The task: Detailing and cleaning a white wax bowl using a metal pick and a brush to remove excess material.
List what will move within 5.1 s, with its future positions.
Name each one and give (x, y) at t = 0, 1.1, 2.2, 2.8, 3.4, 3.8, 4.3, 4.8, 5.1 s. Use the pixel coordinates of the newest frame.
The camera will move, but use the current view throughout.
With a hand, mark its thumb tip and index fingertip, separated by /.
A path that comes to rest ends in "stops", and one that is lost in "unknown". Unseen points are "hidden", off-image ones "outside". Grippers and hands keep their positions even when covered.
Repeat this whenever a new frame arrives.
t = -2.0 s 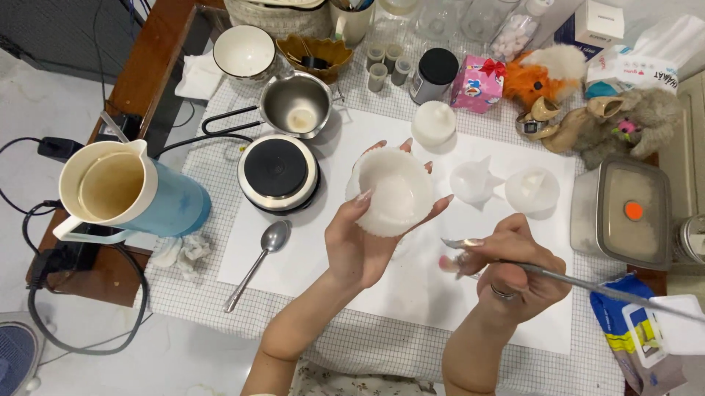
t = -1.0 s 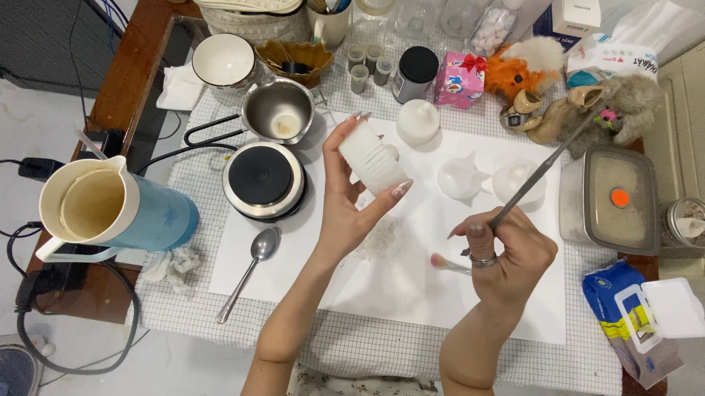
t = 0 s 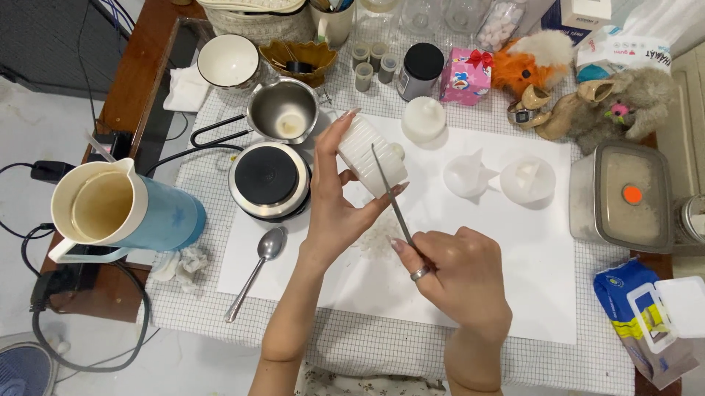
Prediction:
white wax bowl: (370, 156) (360, 161) (384, 183) (371, 169) (342, 168) (391, 187) (395, 193) (409, 211) (416, 212)
long metal pick: (402, 223) (510, 264) (558, 267) (515, 293) (543, 201) (524, 310) (513, 319) (565, 314) (553, 336)
left hand: (403, 187)/(352, 120) (366, 195)/(334, 122) (385, 208)/(361, 146) (324, 183)/(374, 133) (295, 176)/(366, 138) (373, 223)/(376, 140) (411, 264)/(362, 142) (437, 288)/(378, 164) (443, 288)/(391, 165)
right hand: (408, 239)/(439, 270) (479, 275)/(449, 280) (511, 221)/(499, 208) (460, 268)/(447, 252) (496, 186)/(480, 191) (476, 282)/(475, 269) (459, 288)/(460, 275) (478, 279)/(473, 269) (479, 287)/(482, 274)

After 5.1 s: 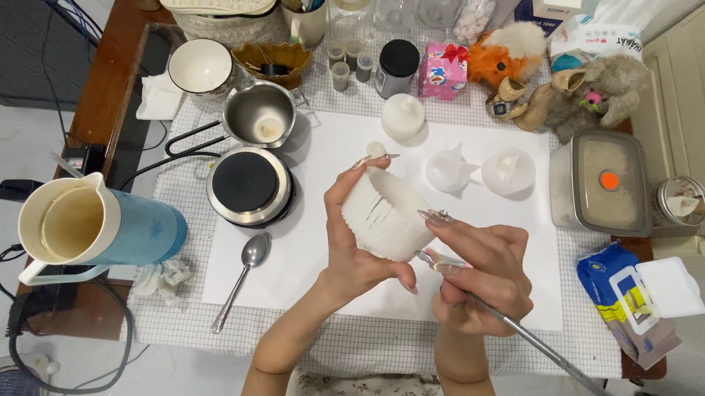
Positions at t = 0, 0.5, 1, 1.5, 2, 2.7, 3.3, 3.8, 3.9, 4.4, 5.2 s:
white wax bowl: (388, 213) (398, 217) (381, 200) (379, 206) (394, 213) (375, 202) (396, 211) (373, 202) (373, 205) (383, 214) (372, 213)
long metal pick: (524, 332) (541, 326) (549, 310) (511, 332) (553, 303) (521, 322) (575, 280) (534, 317) (534, 320) (533, 331) (529, 325)
left hand: (418, 289)/(361, 167) (432, 288)/(379, 170) (396, 267)/(363, 152) (409, 280)/(355, 161) (425, 283)/(377, 164) (406, 275)/(350, 158) (426, 283)/(382, 165) (398, 278)/(348, 157) (401, 282)/(347, 160) (423, 287)/(361, 169) (397, 291)/(347, 167)
right hand: (451, 287)/(455, 273) (469, 271)/(476, 267) (457, 263)/(447, 256) (440, 271)/(437, 267) (475, 265)/(468, 253) (436, 265)/(432, 263) (478, 248)/(479, 241) (432, 267)/(425, 262) (432, 268)/(425, 264) (440, 265)/(448, 262) (435, 272)/(428, 273)

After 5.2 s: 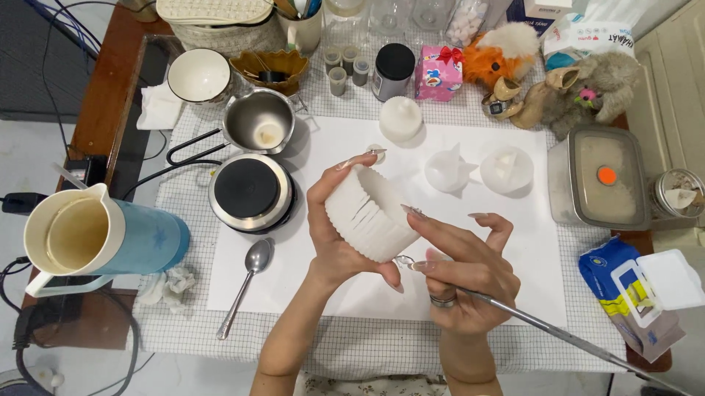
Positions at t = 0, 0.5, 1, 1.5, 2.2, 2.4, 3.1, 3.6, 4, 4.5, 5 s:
white wax bowl: (372, 213) (386, 220) (388, 210) (376, 212) (395, 220) (391, 218) (377, 218) (390, 229) (399, 228) (403, 226) (388, 218)
long metal pick: (529, 318) (522, 337) (578, 273) (523, 327) (564, 317) (581, 271) (529, 330) (521, 352) (551, 337) (562, 327) (548, 312)
left hand: (399, 289)/(346, 170) (421, 291)/(359, 179) (416, 277)/(368, 166) (415, 284)/(349, 171) (431, 283)/(372, 180) (422, 284)/(369, 173) (399, 298)/(350, 177) (418, 303)/(362, 188) (431, 286)/(375, 189) (439, 279)/(378, 194) (402, 293)/(362, 179)
right hand: (436, 269)/(429, 271) (451, 273)/(452, 273) (472, 268)/(465, 250) (443, 261)/(430, 270) (466, 267)/(466, 260) (480, 268)/(471, 252) (441, 289)/(433, 285) (453, 287)/(449, 290) (466, 266)/(468, 271) (474, 257)/(481, 260) (459, 276)/(449, 279)

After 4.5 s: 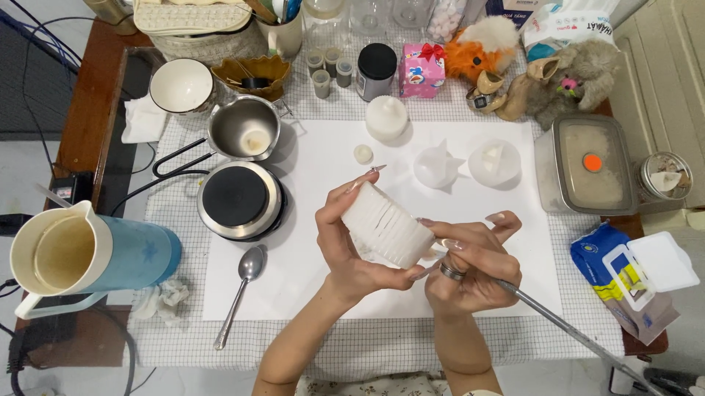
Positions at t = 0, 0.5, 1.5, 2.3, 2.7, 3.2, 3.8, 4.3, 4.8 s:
white wax bowl: (387, 224) (371, 217) (379, 221) (381, 223) (372, 206) (338, 207) (336, 213) (333, 230) (327, 258)
long metal pick: (546, 315) (531, 301) (546, 304) (564, 272) (574, 291) (525, 314) (461, 334) (442, 346) (444, 331)
left hand: (425, 275)/(360, 193) (388, 291)/(343, 180) (403, 295)/(351, 186) (380, 275)/(367, 171) (321, 206)/(355, 142) (357, 262)/(300, 173) (373, 262)/(286, 172) (272, 203)/(312, 150) (299, 289)/(289, 182)
right hand: (460, 251)/(464, 253) (442, 270)/(435, 275) (436, 259)/(430, 272) (465, 254)/(472, 251) (526, 287)/(483, 275) (488, 309)/(466, 287) (428, 314)/(439, 316) (412, 327)/(401, 318) (413, 318)/(390, 301)

